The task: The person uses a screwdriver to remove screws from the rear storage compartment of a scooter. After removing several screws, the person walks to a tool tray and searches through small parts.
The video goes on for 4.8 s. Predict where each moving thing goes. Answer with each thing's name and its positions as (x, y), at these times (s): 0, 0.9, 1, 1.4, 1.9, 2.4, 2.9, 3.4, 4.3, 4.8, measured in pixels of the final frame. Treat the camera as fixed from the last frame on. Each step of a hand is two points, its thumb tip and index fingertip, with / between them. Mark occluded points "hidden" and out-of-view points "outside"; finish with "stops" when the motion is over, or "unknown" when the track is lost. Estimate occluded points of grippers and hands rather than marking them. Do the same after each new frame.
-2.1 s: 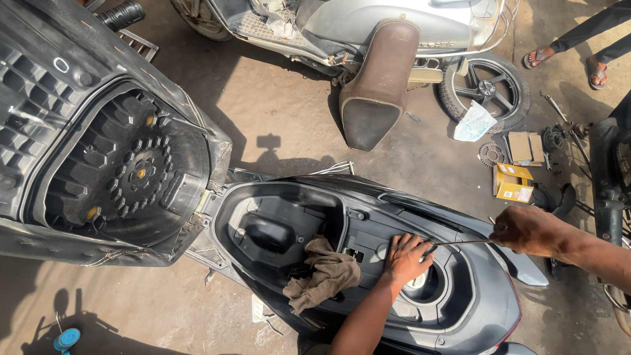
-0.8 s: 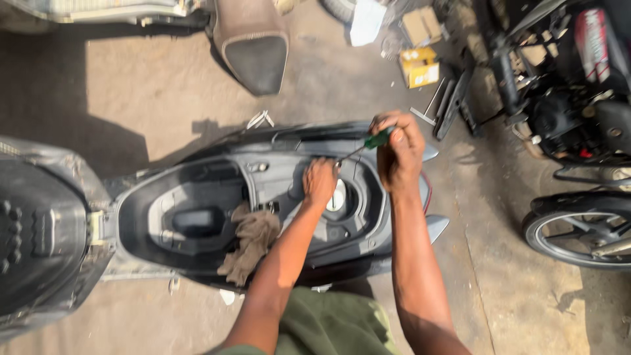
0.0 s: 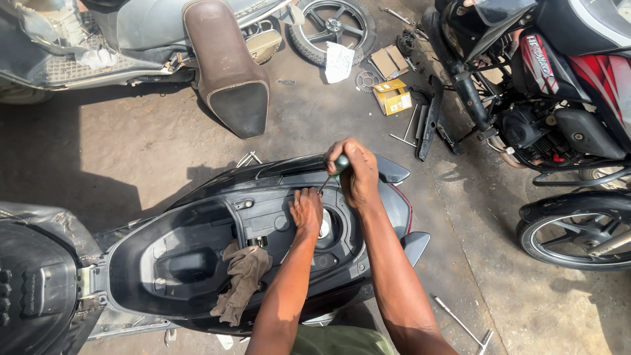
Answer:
green-handled screwdriver: (335, 172) (344, 174) (341, 172) (350, 167) (449, 186) (495, 239) (400, 265) (377, 291) (353, 280) (352, 280)
left hand: (320, 195)/(315, 193) (320, 198)/(318, 192) (321, 196)/(319, 190) (324, 196)/(321, 192) (328, 193)/(324, 193) (306, 204)/(307, 196) (339, 263)/(341, 258) stops
right hand: (352, 147)/(337, 154) (376, 141)/(351, 143) (379, 141)/(350, 144) (390, 139)/(367, 137) (535, 168)/(500, 171) (606, 247)/(558, 237) (459, 248)/(427, 265) (409, 295)/(385, 292) (386, 284)/(374, 271) (369, 283)/(358, 270)

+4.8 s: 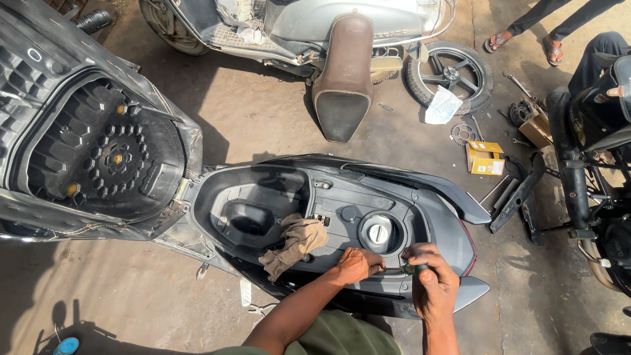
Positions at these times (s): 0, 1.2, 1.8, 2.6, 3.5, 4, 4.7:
green-handled screwdriver: (406, 268) (422, 280) (417, 278) (422, 275) stops
left hand: (381, 268)/(383, 265) (408, 280)/(410, 276) (420, 286)/(418, 268) (418, 280)/(417, 269) (412, 279)/(409, 269) (412, 283)/(414, 267) (381, 265)/(387, 259)
right hand: (423, 275)/(414, 264) (451, 270)/(430, 268) (427, 293)/(426, 272) (459, 270)/(442, 266) (455, 272)/(443, 264) (465, 269)/(447, 255) (460, 282)/(447, 265)

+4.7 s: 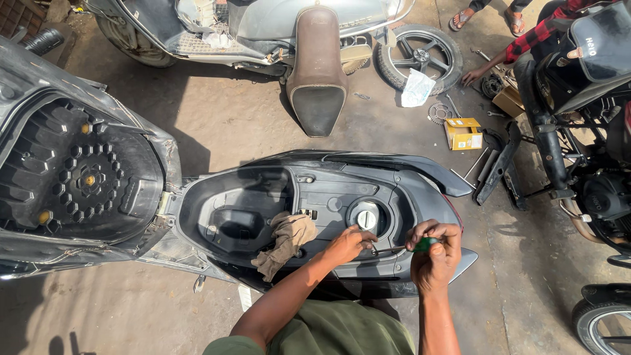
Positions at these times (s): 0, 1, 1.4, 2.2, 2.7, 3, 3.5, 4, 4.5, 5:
green-handled screwdriver: (409, 247) (412, 251) (413, 252) (456, 293) (420, 272) (441, 288) outside outside outside hidden
small metal screws: hidden hidden hidden hidden hidden hidden (332, 234) (308, 297) hidden hidden
left hand: (372, 247)/(378, 241) (374, 253)/(372, 248) (372, 255)/(375, 250) (373, 258)/(366, 257) (367, 258)/(369, 254) (361, 257)/(362, 252) (336, 225)/(336, 228) (307, 296)/(313, 283) outside outside
right hand: (444, 248)/(431, 234) (456, 237)/(429, 235) (465, 234)/(435, 237) (557, 328)/(503, 308) (486, 288)/(449, 278) (518, 311)/(471, 297) outside outside (288, 329)/(286, 354) (126, 347)/(142, 337)

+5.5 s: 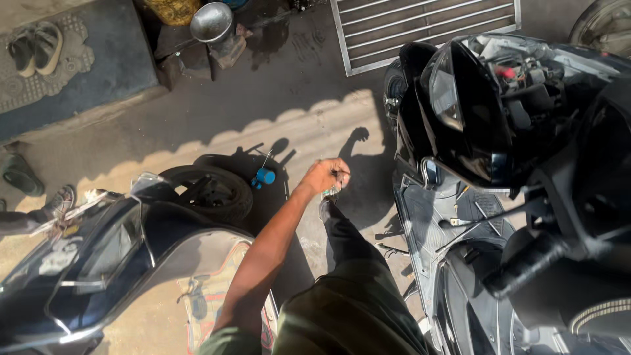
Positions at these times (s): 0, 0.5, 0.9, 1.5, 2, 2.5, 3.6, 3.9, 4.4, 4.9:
left hand: (349, 174)/(352, 173) (276, 107)/(273, 118) outside outside outside outside outside outside outside outside
right hand: (392, 285)/(400, 300) (388, 51)/(395, 61) outside outside outside outside outside outside outside outside

